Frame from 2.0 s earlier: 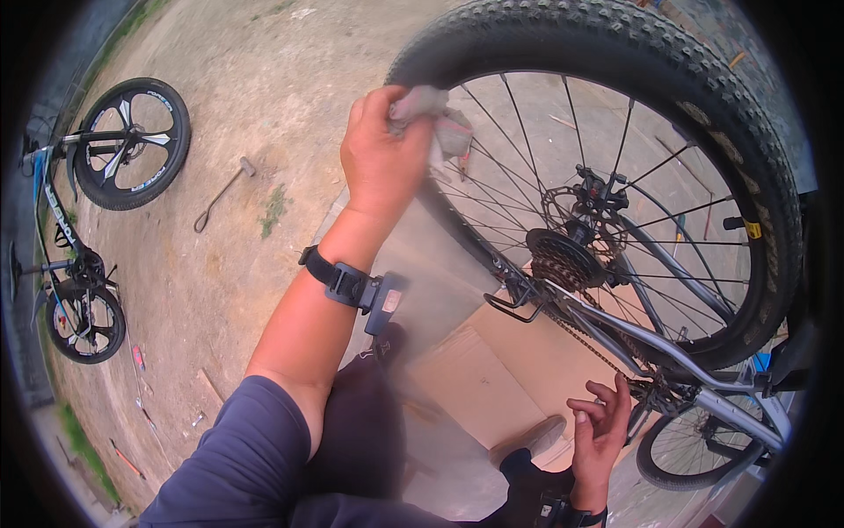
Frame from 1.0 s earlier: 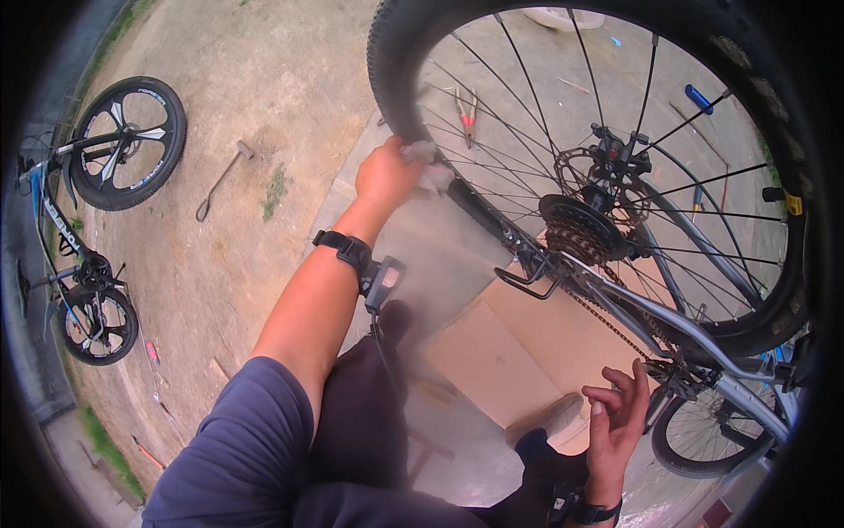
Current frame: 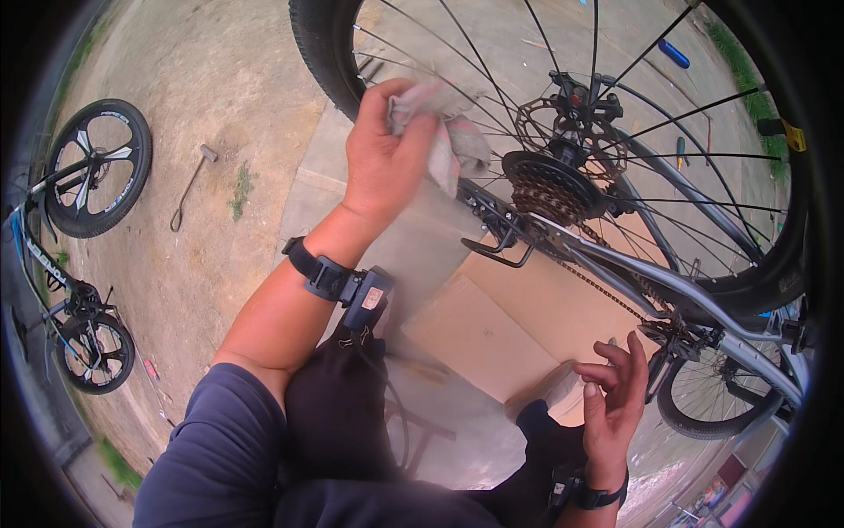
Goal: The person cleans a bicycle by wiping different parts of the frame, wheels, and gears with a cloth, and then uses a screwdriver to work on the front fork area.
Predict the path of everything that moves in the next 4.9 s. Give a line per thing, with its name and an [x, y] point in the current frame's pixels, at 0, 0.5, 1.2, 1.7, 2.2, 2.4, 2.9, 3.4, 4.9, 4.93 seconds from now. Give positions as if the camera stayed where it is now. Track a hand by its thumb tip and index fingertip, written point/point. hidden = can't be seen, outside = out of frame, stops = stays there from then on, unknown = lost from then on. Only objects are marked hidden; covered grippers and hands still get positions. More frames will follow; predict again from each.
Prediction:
grey cloth with pink stripes: [440, 129] [453, 128] [485, 117] [752, 299] [640, 449] [650, 455] [639, 462] [648, 460] [644, 467] [644, 467]
left hand: [438, 125]/[428, 97] [430, 120]/[445, 87] [434, 127]/[477, 108] [715, 264]/[751, 285] [601, 475]/[662, 461] [599, 486]/[659, 460] [636, 504]/[658, 429] [645, 468]/[655, 430] [645, 483]/[668, 460] [647, 482]/[669, 457]
right hand: [590, 384]/[631, 332] [589, 389]/[632, 335] [578, 416]/[628, 359] [567, 448]/[624, 396] [624, 467]/[657, 402] [654, 462]/[668, 414] [652, 453]/[664, 419] [644, 488]/[661, 444] [667, 454]/[679, 427] [669, 456]/[680, 430]

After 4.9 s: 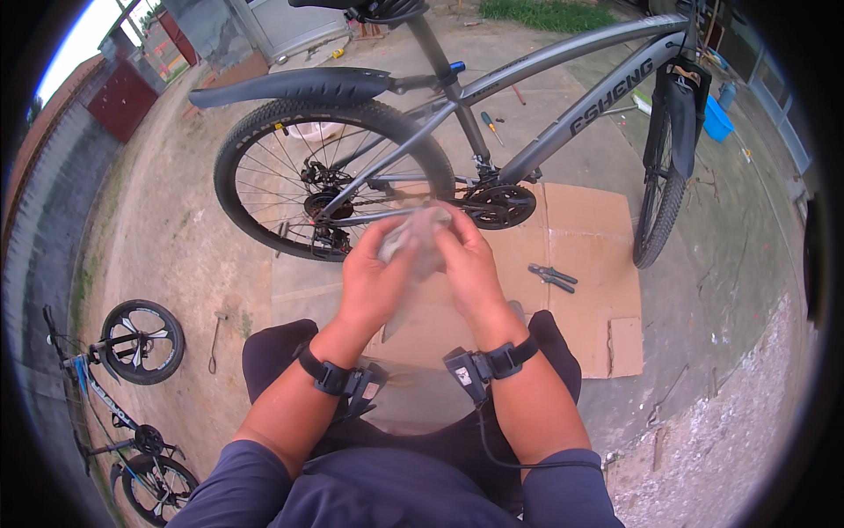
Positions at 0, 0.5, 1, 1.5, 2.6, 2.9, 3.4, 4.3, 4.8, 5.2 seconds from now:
grey cloth with pink stripes: [417, 244] [455, 241] [445, 204] [437, 139] [454, 142] [462, 134] [461, 141] [476, 138] stops
left hand: [417, 244]/[408, 220] [424, 244]/[419, 234] [426, 180]/[432, 167] [424, 115]/[418, 100] [432, 121]/[436, 104] [441, 113]/[444, 100] [431, 120]/[428, 110] [454, 109]/[450, 108] [447, 107]/[444, 107] [463, 143]/[466, 128]
right hand: [437, 224]/[429, 210] [511, 193]/[499, 181] [475, 190]/[478, 176] [456, 138]/[457, 135] [471, 121]/[470, 121] [476, 117]/[473, 118] [480, 118]/[476, 117] [483, 115]/[477, 113] [485, 116]/[480, 111] [480, 129]/[472, 120]

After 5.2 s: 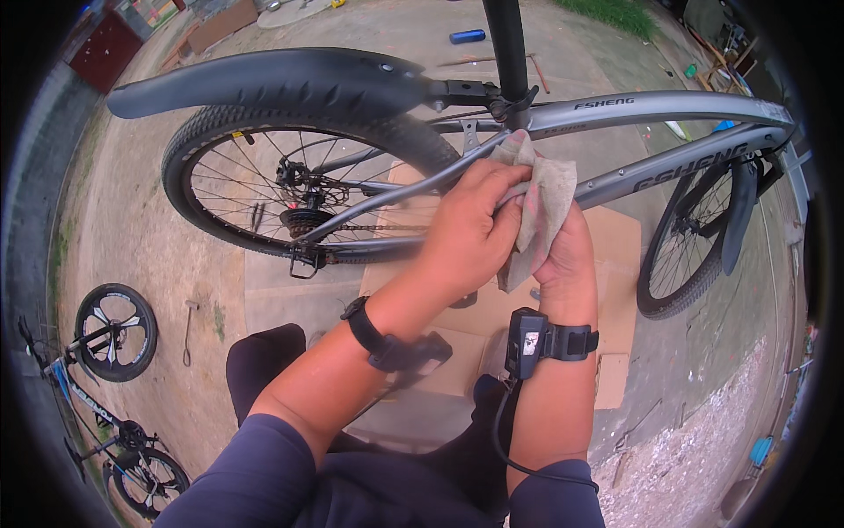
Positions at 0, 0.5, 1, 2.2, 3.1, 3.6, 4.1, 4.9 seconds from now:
grey cloth with pink stripes: [538, 201] [577, 215] [643, 248] [391, 284] [653, 431] [626, 417] [630, 362] outside
small wooden stool: [399, 451] [399, 451] [399, 451] [399, 451] [399, 451] [399, 451] [399, 451] outside
left hand: [516, 205]/[524, 179] [409, 179]/[406, 160] [390, 216]/[392, 203] [358, 249]/[382, 220] [216, 374]/[215, 361] [334, 453]/[332, 448] [354, 447]/[350, 444] outside/[303, 518]
right hand: [538, 179]/[527, 156] [599, 181]/[590, 165] [667, 212]/[661, 200] [402, 317]/[413, 249] [677, 416]/[657, 414] [664, 397]/[627, 401] [651, 332]/[622, 350] outside

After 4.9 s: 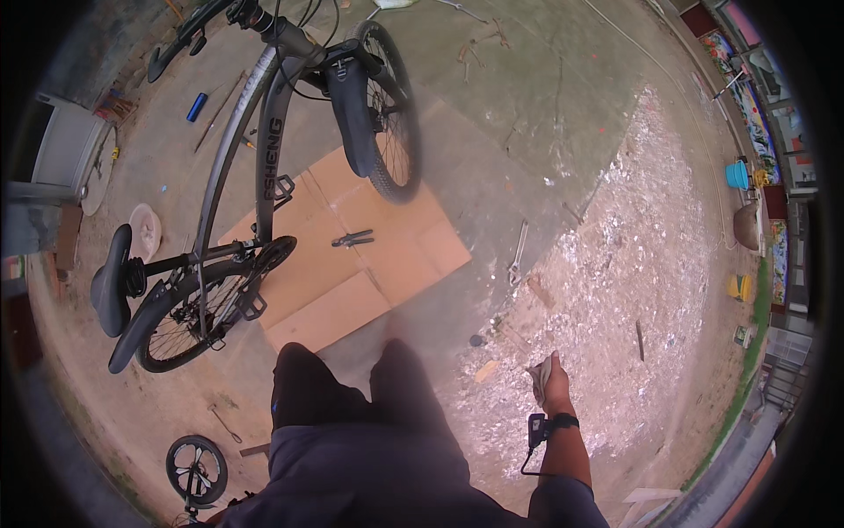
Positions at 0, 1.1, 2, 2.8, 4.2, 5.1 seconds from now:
grey cloth with pink stripes: [539, 379] [602, 120] [501, 41] [461, 119] [447, 111] [350, 96]
small wooden stool: [259, 453] [357, 333] [579, 287] [532, 125] hidden [498, 119]
left hand: [295, 451]/[294, 450] [407, 397]/[402, 403] [626, 255]/[624, 261] [565, 157]/[567, 160] [455, 119]/[440, 112] [365, 112]/[350, 95]
right hand: [557, 349]/[535, 367] [600, 88]/[589, 115] [475, 34]/[495, 53] [450, 128]/[466, 122] [449, 99]/[440, 128] [380, 90]/[362, 82]

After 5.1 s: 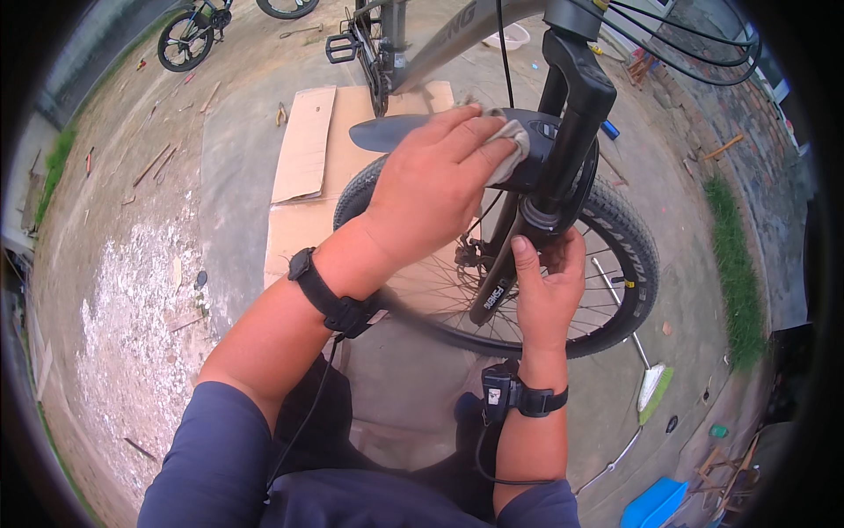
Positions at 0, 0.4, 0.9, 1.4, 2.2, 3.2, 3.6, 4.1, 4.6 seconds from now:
grey cloth with pink stripes: [504, 145] [525, 147] [481, 143] [521, 133] [364, 128] [315, 129] [334, 168] [322, 149] [320, 147]
left hand: [468, 172]/[504, 138] [507, 137]/[521, 117] [482, 122]/[484, 117] [511, 130]/[528, 113] [359, 121]/[368, 94] [297, 103]/[314, 99] [317, 141]/[334, 140] [305, 126]/[324, 123] [306, 122]/[325, 119]

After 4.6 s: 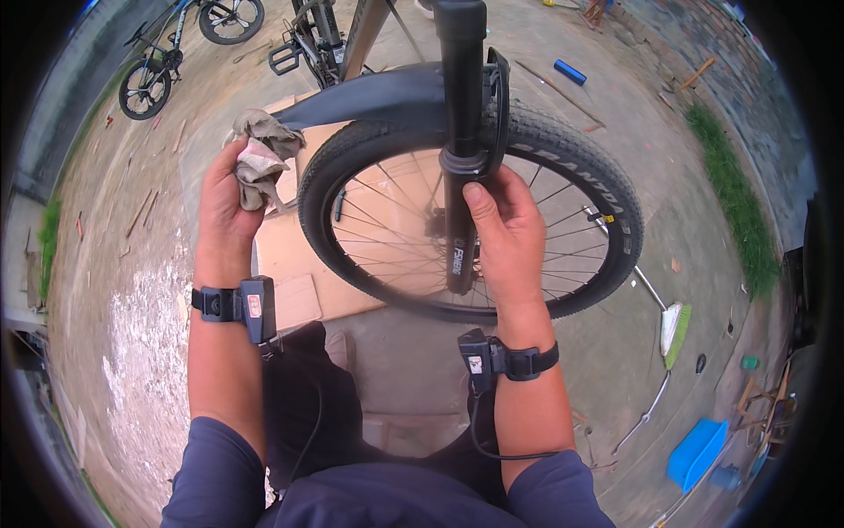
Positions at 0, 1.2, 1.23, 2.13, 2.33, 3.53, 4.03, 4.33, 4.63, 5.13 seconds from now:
grey cloth with pink stripes: [265, 157] [292, 178] [293, 178] [283, 168] [284, 169] [291, 173] [290, 174] [289, 173] [288, 175] [274, 192]
left hand: [246, 138]/[264, 130] [263, 162]/[280, 146] [263, 163]/[281, 146] [254, 160]/[277, 128] unknown
right hand: [466, 189]/[474, 165] [534, 182]/[531, 162] [548, 177]/[541, 159] [588, 85]/[592, 78] [588, 75]/[594, 73] [587, 75]/[590, 75] [589, 78]/[591, 73] [586, 70]/[586, 66] [606, 66]/[583, 58] [582, 81]/[549, 83]

